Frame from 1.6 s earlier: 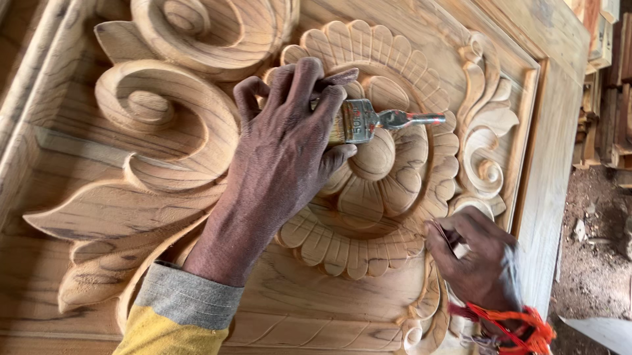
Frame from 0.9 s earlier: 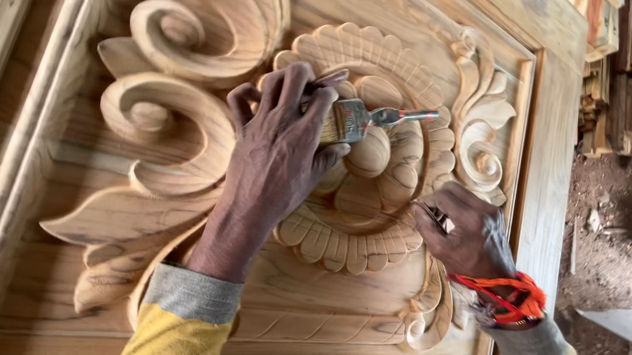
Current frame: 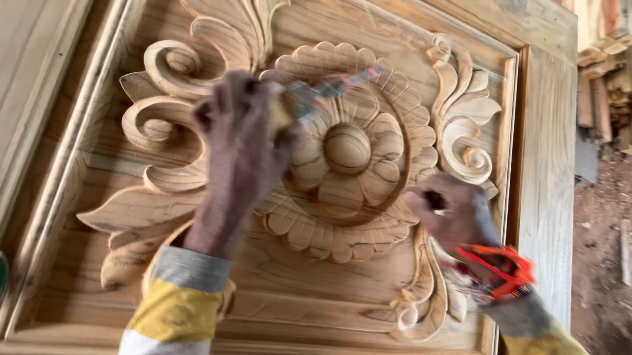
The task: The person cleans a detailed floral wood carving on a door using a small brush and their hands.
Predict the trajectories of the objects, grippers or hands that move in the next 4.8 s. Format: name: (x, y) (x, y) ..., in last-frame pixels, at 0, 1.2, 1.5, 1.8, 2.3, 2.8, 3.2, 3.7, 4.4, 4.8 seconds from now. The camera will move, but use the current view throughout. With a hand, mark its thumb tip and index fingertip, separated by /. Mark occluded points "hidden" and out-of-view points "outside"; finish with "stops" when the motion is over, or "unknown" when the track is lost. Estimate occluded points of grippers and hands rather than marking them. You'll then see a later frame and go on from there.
small paint brush: (308, 98) (218, 96) (225, 101) (227, 103) (229, 102) (241, 106) (235, 103) (232, 98) (229, 90) (227, 91)
folded sandpaper piece: (433, 202) (413, 212) (427, 205) (426, 193) (420, 186) (415, 186) (423, 182) (407, 181) (418, 182) (409, 173)
left hand: (295, 128)/(275, 79) (242, 115)/(172, 102) (248, 120)/(186, 109) (249, 120)/(188, 111) (253, 118)/(188, 108) (258, 115)/(188, 106) (249, 111)/(199, 110) unknown
right hand: (414, 196)/(418, 195) (408, 198)/(405, 194) (426, 187)/(419, 184) (435, 181)/(415, 173) (424, 189)/(421, 181) (409, 187)/(408, 169) (406, 182)/(399, 165) (398, 182)/(400, 176) (401, 179)/(398, 174) (397, 176)/(397, 172)

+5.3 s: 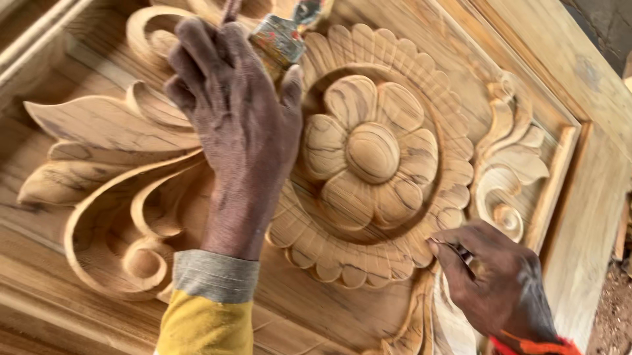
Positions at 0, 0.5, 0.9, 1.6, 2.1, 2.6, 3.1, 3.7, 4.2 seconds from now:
small paint brush: (281, 37) (282, 39) (286, 29) (293, 30) (292, 26) (290, 21) (292, 11) (298, 18) (290, 27)
folded sandpaper piece: (455, 250) (438, 231) (445, 253) (440, 238) (441, 254) (441, 258) (466, 239) (474, 231) (458, 227)
spare folded sandpaper strip: (231, 10) (232, 18) hidden hidden (240, 1) outside outside outside hidden
left hand: (300, 74)/(227, 31) (299, 65)/(219, 3) (310, 60)/(232, 5) (310, 67)/(237, 12) (304, 66)/(231, 6) (305, 62)/(227, 5) (309, 46)/outside (311, 59)/outside (306, 65)/(232, 14)
right hand: (437, 239)/(436, 236) (424, 233)/(424, 222) (431, 244)/(433, 239) (431, 242)/(439, 244) (426, 240)/(422, 236) (425, 243)/(425, 239) (451, 231)/(451, 228) (450, 222)/(454, 218) (452, 225)/(454, 225)

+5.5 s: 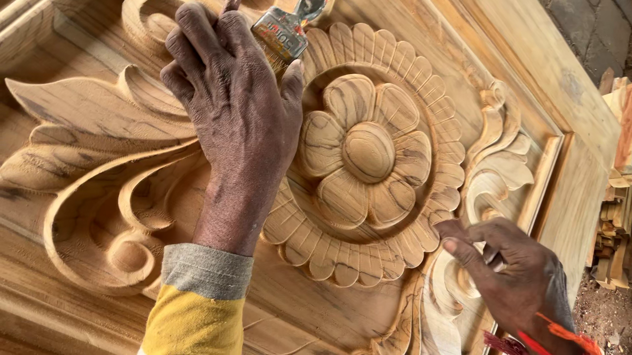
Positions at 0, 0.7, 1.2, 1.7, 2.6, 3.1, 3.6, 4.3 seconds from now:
small paint brush: (282, 32) (287, 44) (295, 45) (290, 48) (278, 33) (278, 29) (281, 23) (283, 18)
spare folded sandpaper strip: (231, 6) hidden hidden hidden hidden (224, 4) outside outside
left hand: (300, 68)/(227, 11) (303, 58)/(222, 6) (307, 62)/(230, 11) (303, 71)/(214, 3) (300, 68)/(220, 14) (298, 72)/(220, 19) (300, 57)/outside (299, 58)/outside
right hand: (449, 248)/(451, 236) (450, 231)/(451, 210) (451, 227)/(454, 218) (435, 227)/(439, 223) (435, 224)/(439, 218) (438, 228)/(443, 222) stops

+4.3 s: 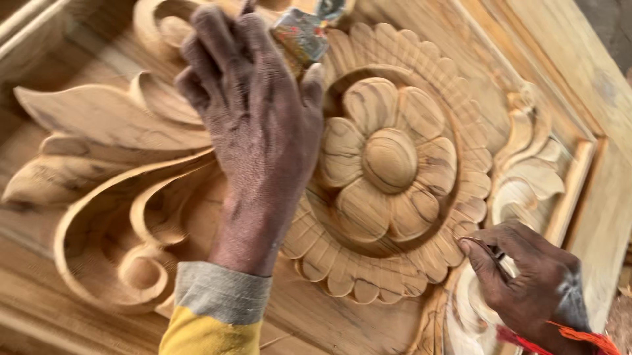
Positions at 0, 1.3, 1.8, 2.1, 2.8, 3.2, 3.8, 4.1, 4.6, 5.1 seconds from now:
small paint brush: (302, 35) (311, 11) (319, 14) (309, 13) (318, 16) (317, 12) (310, 13) (311, 12) outside (306, 4)
folded sandpaper piece: (486, 249) (482, 239) (479, 234) (467, 232) (487, 243) (490, 228) (473, 224) (477, 225) (491, 229) (459, 207)
spare folded sandpaper strip: (247, 7) outside outside outside outside outside outside outside outside outside
left hand: (316, 72)/(246, 16) (322, 59)/outside (327, 61)/outside (318, 53)/outside (326, 54)/outside (326, 54)/outside (324, 60)/outside (323, 60)/outside (312, 52)/outside (314, 49)/outside
right hand: (463, 237)/(466, 232) (461, 228)/(463, 224) (460, 224)/(463, 218) (454, 225)/(456, 221) (467, 227)/(469, 220) (470, 218)/(470, 215) (454, 217)/(456, 211) (455, 216)/(457, 211) (470, 216)/(470, 214) (450, 203)/(451, 201)

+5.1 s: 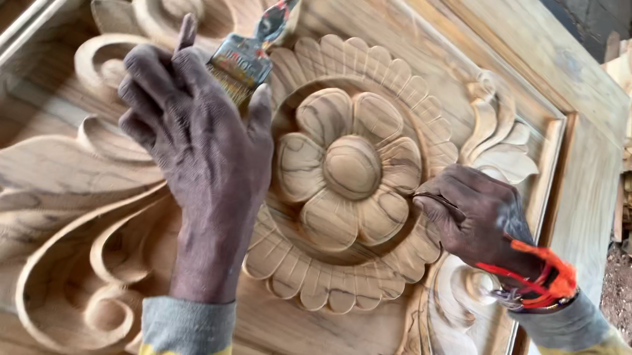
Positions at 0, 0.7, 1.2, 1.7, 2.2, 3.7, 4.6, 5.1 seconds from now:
small paint brush: (246, 56) (249, 59) (256, 64) (260, 72) (276, 61) (266, 69) (260, 57) (264, 57)
folded sandpaper piece: (440, 202) (454, 212) (448, 212) (478, 218) (478, 215) (485, 214) (489, 208) (471, 205)
spare folded sandpaper strip: (187, 33) (189, 35) (198, 39) (201, 48) (217, 36) (205, 44) (196, 31) (200, 29)
left hand: (265, 91)/(178, 49) (269, 99)/(187, 57) (275, 101)/(189, 60) (278, 98)/(183, 51) (292, 101)/(211, 59) (277, 100)/(199, 56) (273, 92)/(188, 50) (278, 96)/(194, 54)
right hand: (431, 200)/(432, 197) (433, 203)/(436, 199) (439, 209)/(442, 206) (458, 209)/(460, 209) (463, 210)/(463, 206) (471, 214)/(462, 205) (471, 196)/(472, 197) (457, 203)/(461, 197)

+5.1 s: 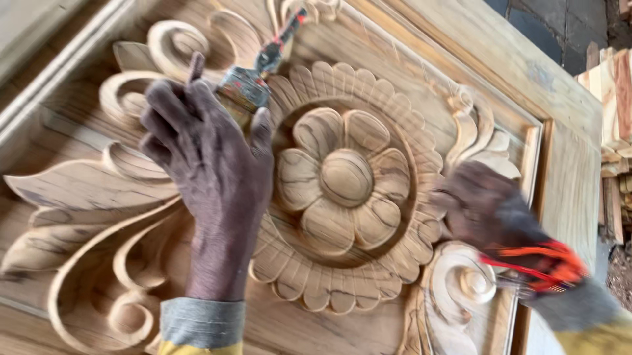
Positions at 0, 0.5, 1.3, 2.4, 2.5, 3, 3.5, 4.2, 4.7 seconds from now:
folded sandpaper piece: (449, 198) (430, 190) (451, 194) (447, 183) (431, 186) (444, 180) (441, 183) (461, 184) (452, 171)
left hand: (265, 116)/(192, 87) (270, 115)/(199, 85) (266, 118)/(196, 94) (270, 119)/(196, 88) (269, 118)/(195, 86) (266, 119)/(196, 89) (262, 119)/(198, 92) (264, 112)/(194, 83) (269, 109)/(195, 73)
right hand: (436, 197)/(439, 192) (428, 191)/(430, 186) (437, 190)/(436, 185) (438, 186)/(435, 180) (430, 185)/(427, 178) (434, 183)/(434, 178) (432, 182)/(431, 176) (445, 179)/(445, 176) (440, 169)/(443, 167)

